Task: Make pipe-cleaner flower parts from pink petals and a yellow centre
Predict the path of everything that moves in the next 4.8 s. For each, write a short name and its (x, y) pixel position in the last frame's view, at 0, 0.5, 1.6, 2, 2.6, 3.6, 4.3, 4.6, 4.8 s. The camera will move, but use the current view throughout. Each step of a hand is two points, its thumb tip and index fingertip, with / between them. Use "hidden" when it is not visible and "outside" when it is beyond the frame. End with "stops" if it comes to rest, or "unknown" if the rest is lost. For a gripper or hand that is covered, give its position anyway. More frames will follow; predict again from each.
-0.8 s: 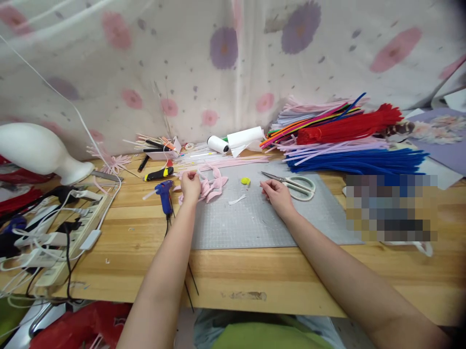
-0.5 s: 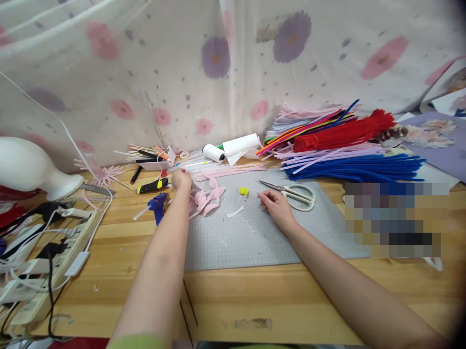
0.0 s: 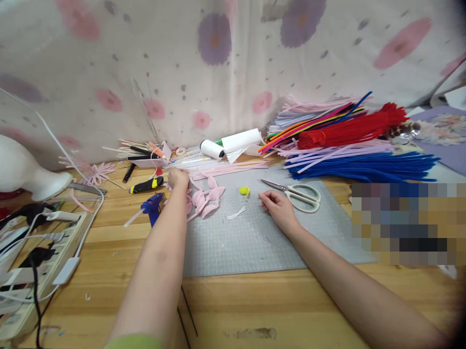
blue hot glue gun: (152, 207) (152, 207) (152, 207) (152, 207) (152, 207) (152, 207) (137, 209) (139, 200) (222, 191)
left hand: (186, 171)/(184, 172) (190, 175)/(189, 174) (199, 173)/(197, 174) (204, 178)/(204, 179) (204, 186)/(203, 191) (195, 208)/(196, 213) (149, 222)/(144, 223) (157, 217)/(149, 213) (222, 216)/(217, 206)
right hand: (259, 194)/(261, 201) (261, 193)/(261, 200) (214, 168)/(215, 168) (224, 160)/(216, 152) (233, 170)/(232, 165) (266, 182)/(261, 180) (273, 187)/(268, 186) (249, 205)/(245, 202) (232, 223)/(226, 208)

